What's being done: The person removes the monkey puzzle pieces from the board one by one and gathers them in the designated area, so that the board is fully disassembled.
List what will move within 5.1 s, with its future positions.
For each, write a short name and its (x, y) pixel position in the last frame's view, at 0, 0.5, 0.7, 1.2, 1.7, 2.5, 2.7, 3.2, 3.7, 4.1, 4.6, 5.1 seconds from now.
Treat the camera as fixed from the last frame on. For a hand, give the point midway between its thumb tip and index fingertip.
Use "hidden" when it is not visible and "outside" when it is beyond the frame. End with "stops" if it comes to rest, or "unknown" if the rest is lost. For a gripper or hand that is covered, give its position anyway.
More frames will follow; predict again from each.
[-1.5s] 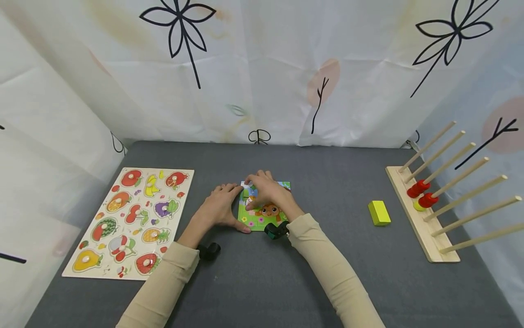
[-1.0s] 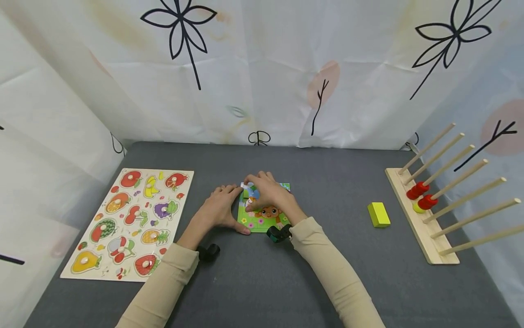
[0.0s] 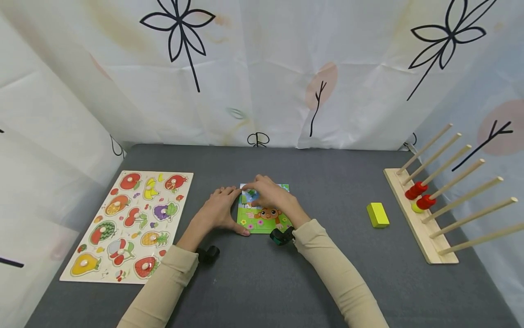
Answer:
jigsaw corner piece with sky and leaves: (250, 195) (250, 193) (251, 193) (271, 187) (295, 183) stops
right hand: (244, 199) (247, 195) (248, 193) (269, 187) (293, 182) (296, 185) (296, 184) (296, 183) (290, 178) (277, 182) (262, 187) (255, 196)

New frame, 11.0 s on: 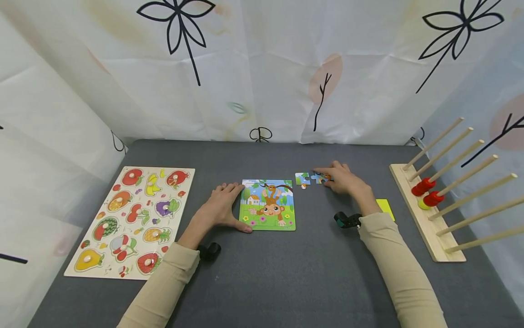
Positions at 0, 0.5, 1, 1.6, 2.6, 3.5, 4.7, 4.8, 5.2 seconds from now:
right hand: (318, 177) (317, 176) (318, 177) (298, 180) (274, 197) (274, 198) (274, 192) (275, 191) (279, 190)

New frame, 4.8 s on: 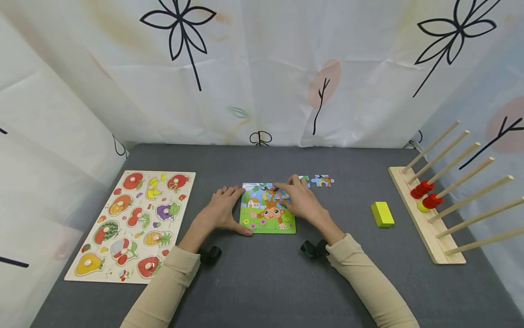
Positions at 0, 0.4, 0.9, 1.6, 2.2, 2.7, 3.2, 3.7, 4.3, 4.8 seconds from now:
jigsaw corner piece with branch: (282, 193) (282, 193) (284, 191) (313, 184) (340, 180) (344, 179) stops
right hand: (275, 194) (279, 193) (280, 191) (311, 180) (339, 176) (342, 177) (336, 178) (308, 176) (270, 190) (251, 205)

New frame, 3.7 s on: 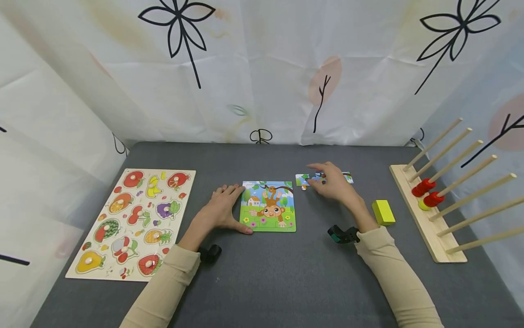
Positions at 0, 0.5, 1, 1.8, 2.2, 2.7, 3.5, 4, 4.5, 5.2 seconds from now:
jigsaw piece with house and grass: (253, 204) (253, 204) (253, 204) (253, 203) (253, 204) (253, 203) (253, 203) (258, 199) (278, 194) (305, 197)
right hand: (308, 174) (271, 188) (251, 203) (247, 208) (247, 208) (247, 207) (247, 206) (250, 201) (272, 196) (302, 198)

